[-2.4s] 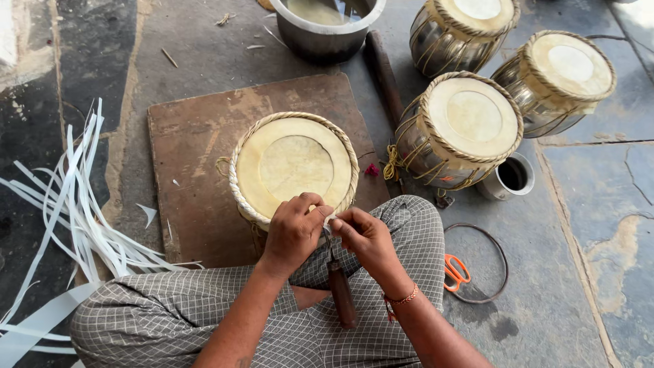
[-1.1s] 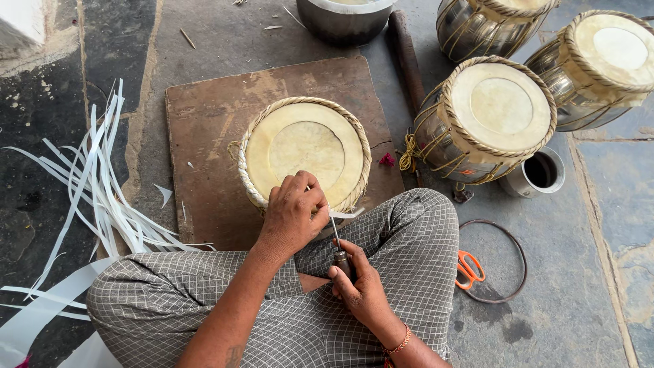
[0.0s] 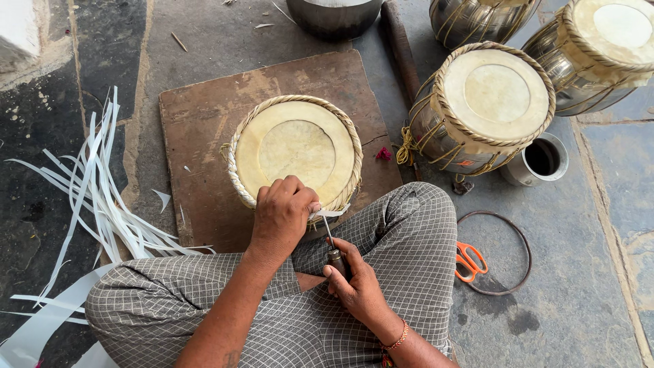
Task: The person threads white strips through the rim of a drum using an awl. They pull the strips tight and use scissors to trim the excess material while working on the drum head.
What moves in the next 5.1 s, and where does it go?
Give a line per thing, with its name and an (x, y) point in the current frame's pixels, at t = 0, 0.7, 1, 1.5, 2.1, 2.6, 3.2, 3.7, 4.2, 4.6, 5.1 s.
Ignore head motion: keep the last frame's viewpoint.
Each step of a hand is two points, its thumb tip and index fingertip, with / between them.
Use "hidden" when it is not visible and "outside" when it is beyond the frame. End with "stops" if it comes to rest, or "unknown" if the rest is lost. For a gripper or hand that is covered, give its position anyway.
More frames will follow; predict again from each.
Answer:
metal tabla drum with partly white-laced rim: (296, 156) (296, 156) (296, 156) (296, 156) (294, 164) (297, 173) (299, 172) (294, 158) (284, 173) (275, 171) (277, 171)
wooden-handled awl: (336, 262) (338, 263) (351, 266) (366, 334) (364, 325) (364, 325) (364, 325) (382, 322) (355, 246) (341, 222) (338, 222)
short white lacing strip: (329, 213) (329, 213) (333, 218) (325, 238) (328, 251) (326, 261) (328, 262) (328, 227) (281, 138) (279, 167) (299, 161)
left hand: (319, 204)/(312, 203) (313, 221)/(314, 202) (319, 228)/(320, 208) (313, 234)/(316, 221) (313, 248)/(315, 212) (318, 244)/(305, 232) (314, 248)/(305, 232) (320, 217)/(313, 209) (289, 150)/(280, 161) (300, 171)/(283, 164) (317, 184)/(289, 160)
right hand: (325, 268)/(329, 240) (328, 269)/(330, 243) (351, 269)/(338, 256) (359, 320)/(357, 312) (351, 246)/(350, 262) (328, 245)/(324, 243) (346, 251)/(345, 254) (389, 357)/(386, 306) (363, 262)/(363, 230) (353, 244)/(351, 204) (357, 241)/(341, 204)

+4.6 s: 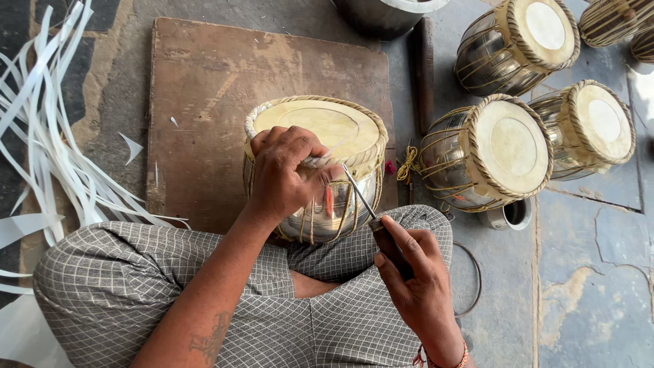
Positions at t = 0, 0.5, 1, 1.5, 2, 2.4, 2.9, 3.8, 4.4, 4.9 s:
wooden-handled awl: (384, 238) (389, 239) (387, 222) (372, 208) (356, 217) (340, 227) (351, 244) (351, 244) (351, 244) (353, 257)
short white lacing strip: (320, 160) (342, 160) (361, 137) (354, 121) (351, 133) (354, 177) (345, 193) (348, 174) stops
left hand: (344, 172)/(322, 157) (356, 189)/(329, 155) (362, 179)/(327, 149) (353, 164)/(320, 141) (360, 163)/(335, 152) (344, 173)/(342, 170) (342, 179)/(343, 175) (351, 179)/(335, 177) (345, 168)/(329, 169) (356, 180)/(343, 183)
right hand: (377, 259)/(386, 219) (389, 258)/(387, 220) (386, 235)/(387, 202) (372, 221)/(375, 191) (351, 236)/(360, 190) (336, 246)/(348, 209) (361, 212)/(350, 204) (358, 182)/(350, 167) (366, 181)/(364, 173) (346, 255)/(353, 222)

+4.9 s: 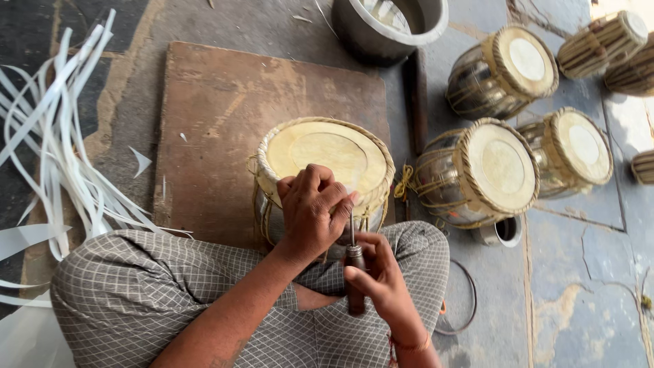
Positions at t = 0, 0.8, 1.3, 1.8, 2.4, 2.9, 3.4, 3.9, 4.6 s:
wooden-handled awl: (355, 270) (359, 361) (359, 361) (359, 361) (352, 362) (396, 254) (399, 259) (390, 249) (373, 247)
short white lacing strip: (353, 189) (347, 190) (358, 214) (342, 204) (346, 188) (337, 180) (339, 188) (339, 178) (346, 170)
left hand: (359, 196)/(346, 199) (346, 203)/(347, 195) (350, 210)/(347, 189) (348, 207)/(349, 187) (349, 199)/(343, 184) (344, 195)/(337, 176) (359, 209)/(340, 182) (360, 200)/(338, 175) (362, 201)/(338, 179)
right hand: (348, 268)/(354, 236) (360, 244)/(368, 237) (363, 231)/(372, 237) (353, 226)/(348, 235) outside/(351, 348) (387, 270)/(393, 235) (392, 278)/(390, 249) (381, 264)/(383, 239) (353, 260)/(369, 229)

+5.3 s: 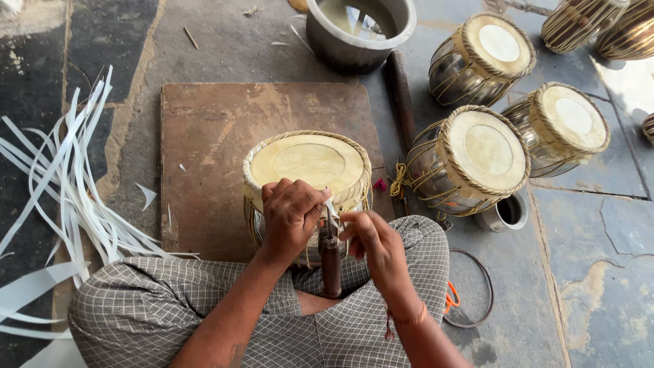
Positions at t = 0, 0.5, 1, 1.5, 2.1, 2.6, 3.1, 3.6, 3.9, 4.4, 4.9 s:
wooden-handled awl: (330, 258) (330, 258) (330, 258) (330, 258) (335, 248) (356, 253) (355, 215) (361, 224) (360, 223) (357, 176) (350, 165)
short white lacing strip: (331, 210) (325, 195) (326, 200) (327, 200) (319, 194) (324, 198) (331, 206) (335, 215) (330, 207) (328, 202) (325, 202)
left hand: (328, 201)/(329, 194) (325, 203)/(324, 194) (322, 194)/(312, 193) (324, 197)/(315, 195) (331, 207)/(327, 173) (329, 206)/(329, 174) (330, 210)/(324, 190) (331, 208)/(330, 205) (343, 214)/(326, 196) (345, 210)/(326, 185) (345, 208)/(319, 159)
right hand: (356, 224)/(343, 222) (334, 200)/(336, 197) (344, 190)/(346, 188) (338, 191)/(338, 186) (334, 237)/(349, 225) (348, 274)/(350, 252) (335, 221)/(346, 212) (342, 223)/(353, 228) (339, 225)/(352, 231) (355, 163)/(362, 174) (334, 157)/(339, 167)

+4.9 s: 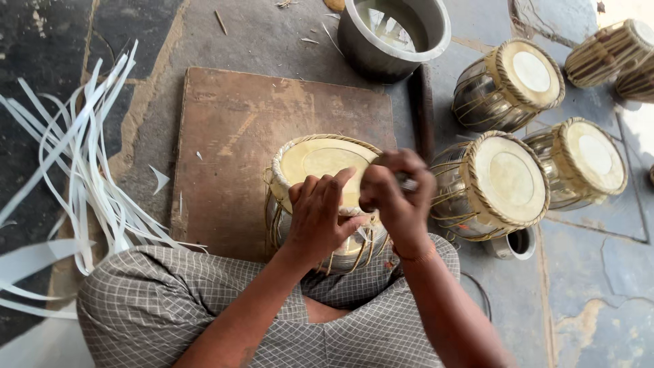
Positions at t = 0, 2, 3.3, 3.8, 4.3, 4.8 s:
metal tabla drum with partly white-laced rim: (329, 198) (304, 188) (329, 211) (329, 217) (328, 225) (330, 227)
wooden-handled awl: (393, 184) (370, 238) (488, 180) (482, 151) (443, 27) (435, 98)
short white lacing strip: (349, 213) hidden (328, 286) stops
right hand: (371, 171)/(374, 181) (349, 234)/(361, 231) (492, 195)/(533, 183) (521, 147)/(524, 129) (424, 26)/(452, 12) unknown

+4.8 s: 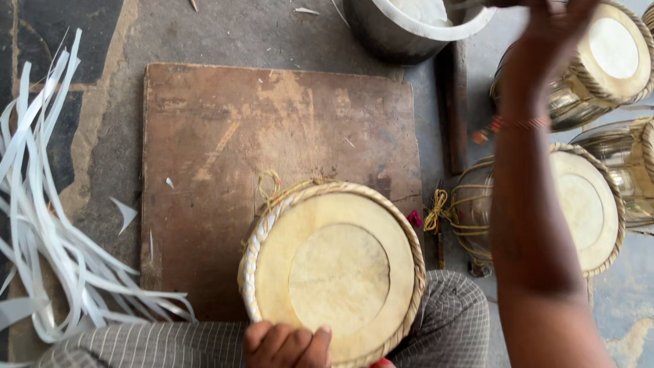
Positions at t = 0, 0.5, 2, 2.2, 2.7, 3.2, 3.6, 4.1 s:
wooden-handled awl: (484, 122) (465, 309) (347, 315) (339, 301) (365, 300) (362, 288) (352, 309) (352, 309)
long white plastic strip: hidden hidden hidden hidden (15, 254) outside outside outside
left hand: (324, 343)/(323, 327) (332, 331)/(330, 310) (312, 306)/(313, 297) (319, 311)/(318, 295) (45, 229)/(38, 252) outside outside outside

